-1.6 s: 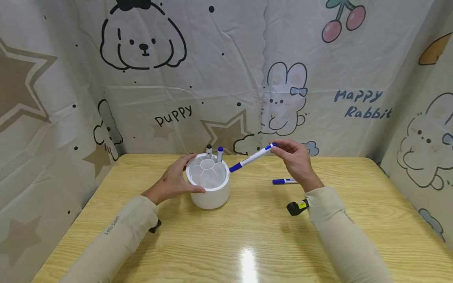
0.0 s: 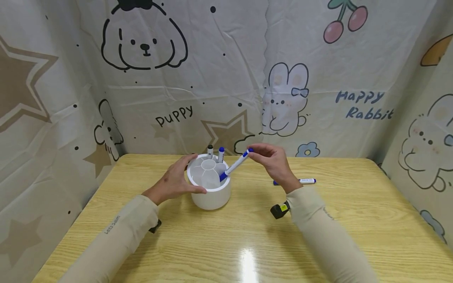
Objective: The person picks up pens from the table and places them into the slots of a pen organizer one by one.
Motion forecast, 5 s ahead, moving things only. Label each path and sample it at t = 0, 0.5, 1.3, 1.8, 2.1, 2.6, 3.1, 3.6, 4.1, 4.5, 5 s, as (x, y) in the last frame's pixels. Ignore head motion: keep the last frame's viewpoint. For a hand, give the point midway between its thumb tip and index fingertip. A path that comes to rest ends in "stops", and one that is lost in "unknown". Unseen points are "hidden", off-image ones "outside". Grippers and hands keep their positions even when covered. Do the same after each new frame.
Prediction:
white marker with blue cap: (236, 164) (235, 164) (225, 162) stops
white marker with blue cap: (301, 181) (301, 181) (301, 181) (301, 181) (301, 181) (301, 181) (301, 181) (294, 177) (300, 176) (299, 171) (298, 168)
right hand: (249, 151) (245, 150) (271, 155) (302, 159) (311, 163) (310, 167) (307, 173) (307, 178) (310, 181) (310, 176) (310, 165)

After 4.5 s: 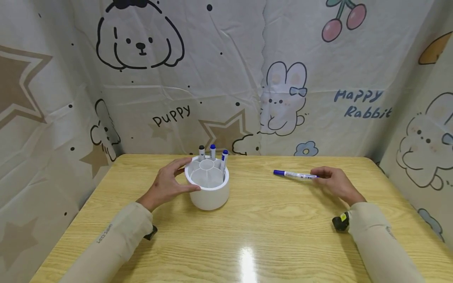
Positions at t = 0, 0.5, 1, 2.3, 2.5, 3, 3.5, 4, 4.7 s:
white marker with blue cap: (295, 175) (295, 173) (293, 171) (281, 165) (278, 163) (269, 163) (260, 163) (248, 166) (238, 171)
right hand: (308, 175) (308, 164) (306, 160) (296, 152) (293, 151) (285, 150) (276, 148) (267, 151) (255, 155)

